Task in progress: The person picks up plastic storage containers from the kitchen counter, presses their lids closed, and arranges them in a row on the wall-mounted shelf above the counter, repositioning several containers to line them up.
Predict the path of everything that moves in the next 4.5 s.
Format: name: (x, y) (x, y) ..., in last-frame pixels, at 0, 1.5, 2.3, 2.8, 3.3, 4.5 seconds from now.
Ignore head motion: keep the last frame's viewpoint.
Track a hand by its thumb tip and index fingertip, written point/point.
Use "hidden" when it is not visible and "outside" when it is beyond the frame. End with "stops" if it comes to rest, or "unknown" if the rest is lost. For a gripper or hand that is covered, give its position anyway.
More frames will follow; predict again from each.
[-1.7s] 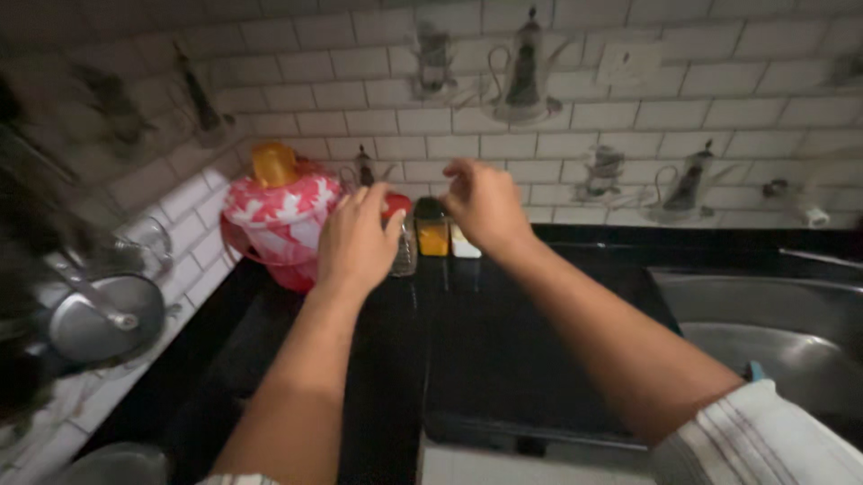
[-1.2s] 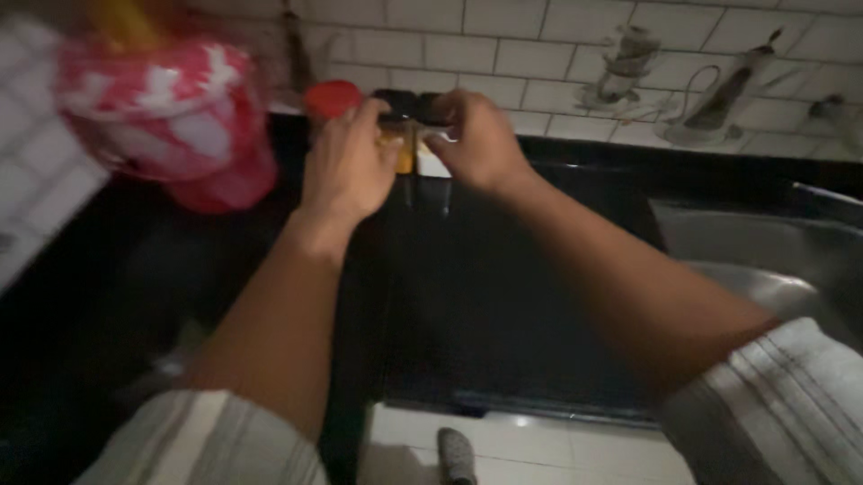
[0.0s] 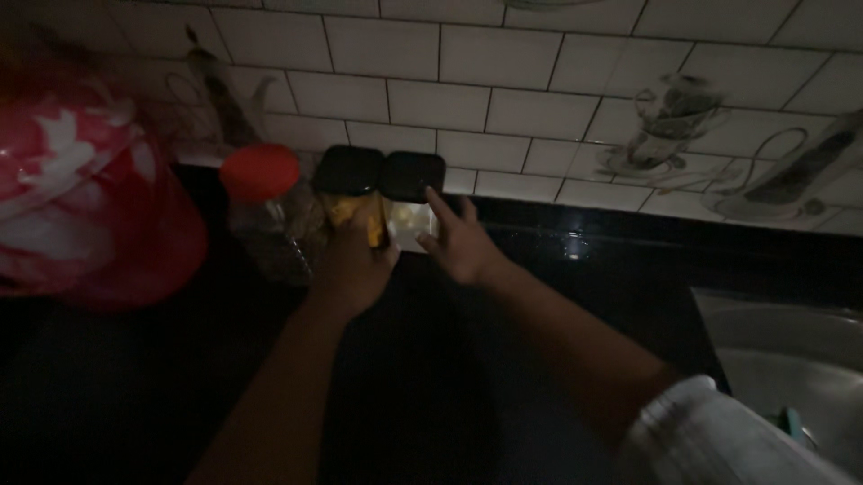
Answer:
clear black-lidded container of white powder: (411, 205) (441, 247) (436, 274) (392, 274) hidden hidden
left hand: (398, 246)/(374, 197) (429, 234)/(407, 227) (444, 302)/(414, 256) (398, 319)/(328, 244) unknown
right hand: (419, 238)/(433, 186) (459, 224)/(467, 209) (449, 248)/(462, 246) (406, 206)/(435, 226) unknown

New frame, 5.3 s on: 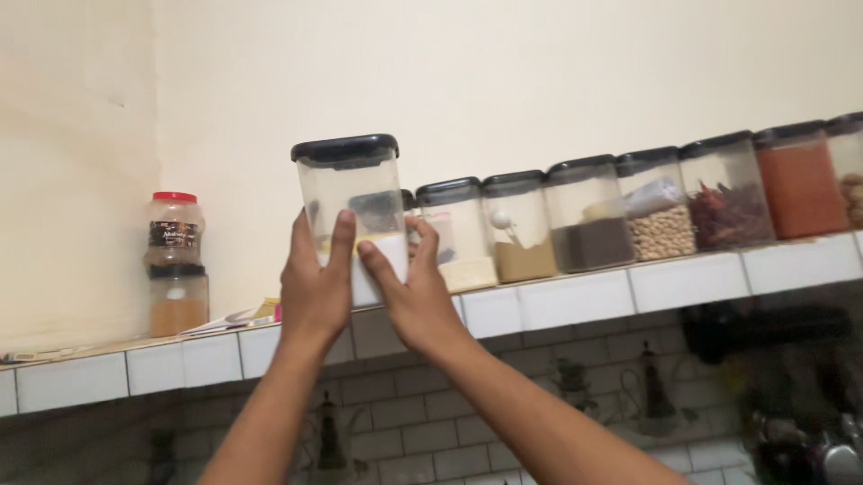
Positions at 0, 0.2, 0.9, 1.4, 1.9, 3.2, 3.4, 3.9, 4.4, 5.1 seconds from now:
clear black-lidded container of white powder: (353, 220) (299, 217) (309, 238) (312, 244) (323, 247) (324, 245) (326, 246) (303, 257) (244, 292) hidden
clear black-lidded container of packets: (409, 222) (409, 222) (409, 222) (409, 222) (319, 239) (354, 237) (357, 239) (353, 249) (305, 266) hidden
left hand: (346, 217)/(319, 205) (288, 208)/(272, 199) (302, 226)/(292, 227) (330, 264)/(302, 237) (334, 268)/(294, 238) (353, 301)/(299, 251) (351, 302)/(300, 254) (320, 264)/(255, 231) (377, 280)/(340, 239) (685, 316)/(641, 254)
right hand: (368, 250)/(408, 221) (309, 262)/(354, 212) (320, 270)/(348, 259) (324, 274)/(345, 261) (359, 273)/(391, 210) (362, 294)/(403, 207) (361, 295)/(402, 208) (350, 299)/(388, 221) (391, 303)/(422, 235) (700, 347)/(720, 259)

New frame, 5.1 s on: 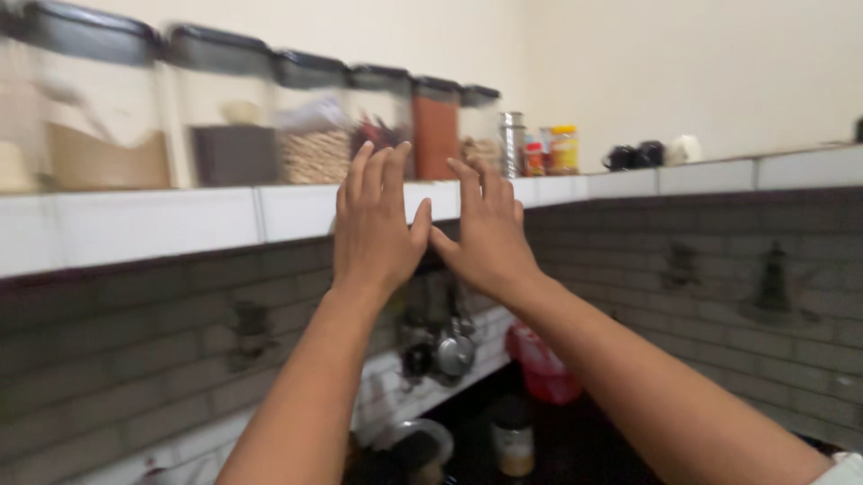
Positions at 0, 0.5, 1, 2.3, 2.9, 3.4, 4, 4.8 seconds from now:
clear black-lidded container of yellow turmeric: hidden (655, 387) (655, 387) (651, 408) (650, 423) (643, 423) (644, 425) (654, 404)
left hand: (426, 205)/(401, 144) (582, 271)/(564, 226) (621, 314)/(609, 278) (643, 418)/(630, 389) (637, 434)/(631, 421) (638, 430)/(640, 419) (639, 436)/(636, 421) (673, 423)/(629, 370)
right hand: (432, 233)/(456, 160) (584, 289)/(601, 234) (628, 323)/(646, 283) (646, 427)/(654, 397) (645, 438)/(657, 415) (641, 442)/(653, 426) (643, 443)/(651, 406) (648, 406)/(666, 380)

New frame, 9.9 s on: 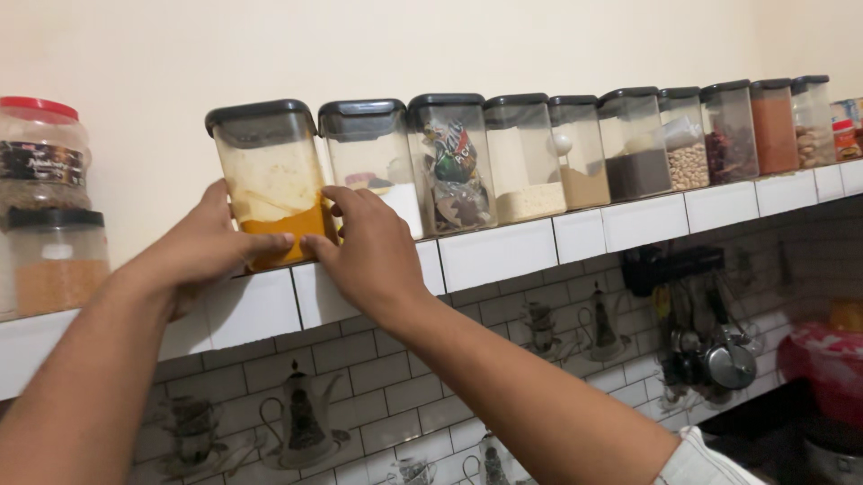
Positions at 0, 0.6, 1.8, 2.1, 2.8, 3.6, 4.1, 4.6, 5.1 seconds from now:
clear black-lidded container of white powder: (372, 168) (353, 168) (331, 194) stops
clear black-lidded container of yellow turmeric: (271, 185) (248, 187) (228, 209) (218, 219) (244, 202) stops
left hand: (293, 237)/(250, 189) (306, 237)/(168, 163) (289, 257)/(160, 156) (280, 275)/(148, 166) (410, 237)/(356, 180) (609, 247)/(582, 197) (752, 312)/(738, 283) (714, 398)/(700, 373) outside/(624, 455)
right hand: (309, 241)/(327, 191) (319, 225)/(355, 148) (307, 263)/(351, 173) (337, 265)/(375, 191) (444, 272)/(465, 199) (630, 274)/(624, 231) (752, 327)/(733, 297) (710, 412)/(691, 380) outside/(636, 450)

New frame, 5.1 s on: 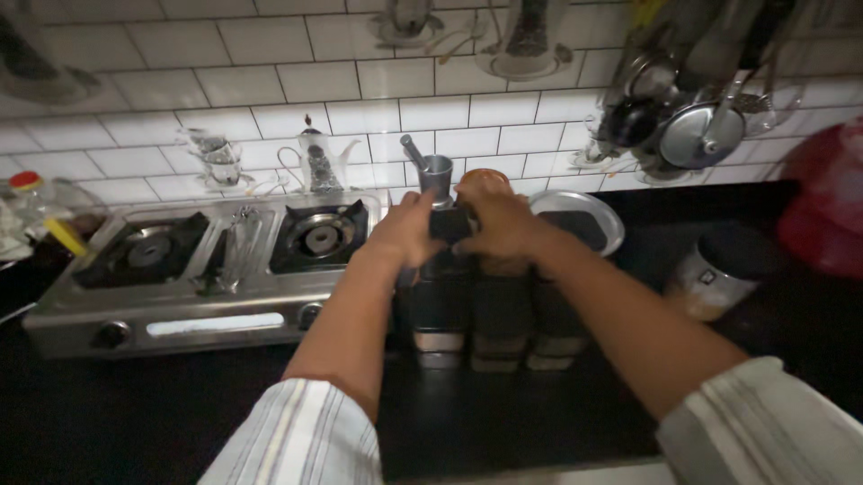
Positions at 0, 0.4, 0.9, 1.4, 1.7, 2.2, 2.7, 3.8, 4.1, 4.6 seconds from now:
small black-lidded container with dark contents: (445, 240) (445, 240) (414, 229) (418, 208) (427, 167) hidden hidden hidden hidden hidden
left hand: (439, 249)/(435, 189) (407, 290)/(397, 225) (402, 299)/(390, 226) (414, 289)/(402, 218) (410, 256)/(394, 183) (369, 198)/(314, 111) outside unknown
right hand: (459, 253)/(454, 188) (435, 280)/(427, 215) (431, 290)/(420, 223) (435, 280)/(427, 236) (434, 246)/(428, 200) (389, 173)/(376, 114) outside unknown

